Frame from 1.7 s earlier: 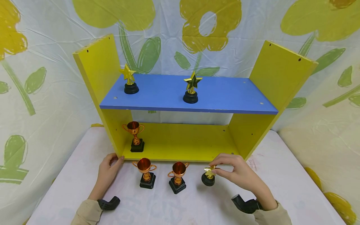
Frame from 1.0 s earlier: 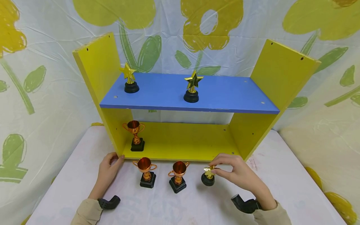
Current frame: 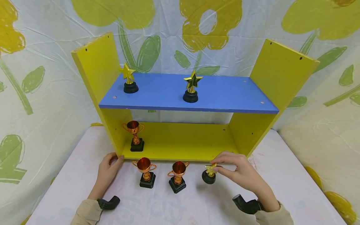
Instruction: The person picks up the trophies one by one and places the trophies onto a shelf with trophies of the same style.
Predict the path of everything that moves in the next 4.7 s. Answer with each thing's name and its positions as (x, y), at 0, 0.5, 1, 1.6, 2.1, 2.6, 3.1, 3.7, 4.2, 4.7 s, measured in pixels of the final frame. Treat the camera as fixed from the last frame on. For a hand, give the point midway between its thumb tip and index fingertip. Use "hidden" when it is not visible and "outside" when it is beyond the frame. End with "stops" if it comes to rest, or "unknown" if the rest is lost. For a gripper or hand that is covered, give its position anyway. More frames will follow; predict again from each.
gold star trophy with round black base: (210, 174) (211, 172) (212, 168) (216, 165) (219, 162) (221, 160) (222, 159) (224, 159) (226, 158) (230, 155)
right hand: (218, 168) (220, 167) (223, 162) (226, 158) (229, 154) (233, 152) (234, 151) (237, 150) (239, 148) (243, 145)

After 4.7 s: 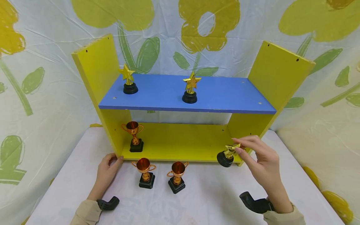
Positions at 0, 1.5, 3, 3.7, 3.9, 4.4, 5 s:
gold star trophy with round black base: (228, 154) (235, 147) (236, 147) (237, 144) (238, 143) (239, 141) (240, 141)
right hand: (241, 145) (251, 137) (253, 137) (254, 135) (255, 134) stops

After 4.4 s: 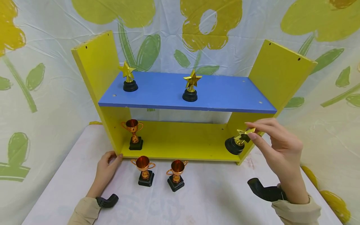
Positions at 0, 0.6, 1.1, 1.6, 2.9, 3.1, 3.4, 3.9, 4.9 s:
gold star trophy with round black base: (239, 141) (240, 140) (240, 140) (241, 138) (242, 126) (242, 124) (242, 120) (244, 113) (243, 94)
right hand: (256, 131) (257, 131) (257, 132) (258, 128) (259, 114) (258, 112) (258, 108) (260, 101) (260, 80)

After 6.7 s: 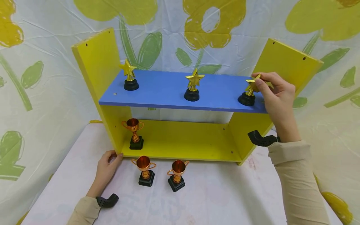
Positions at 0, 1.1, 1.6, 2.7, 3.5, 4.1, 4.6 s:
right hand: (262, 78) (270, 80) (274, 93) (269, 119) (255, 134) (241, 137) (229, 141)

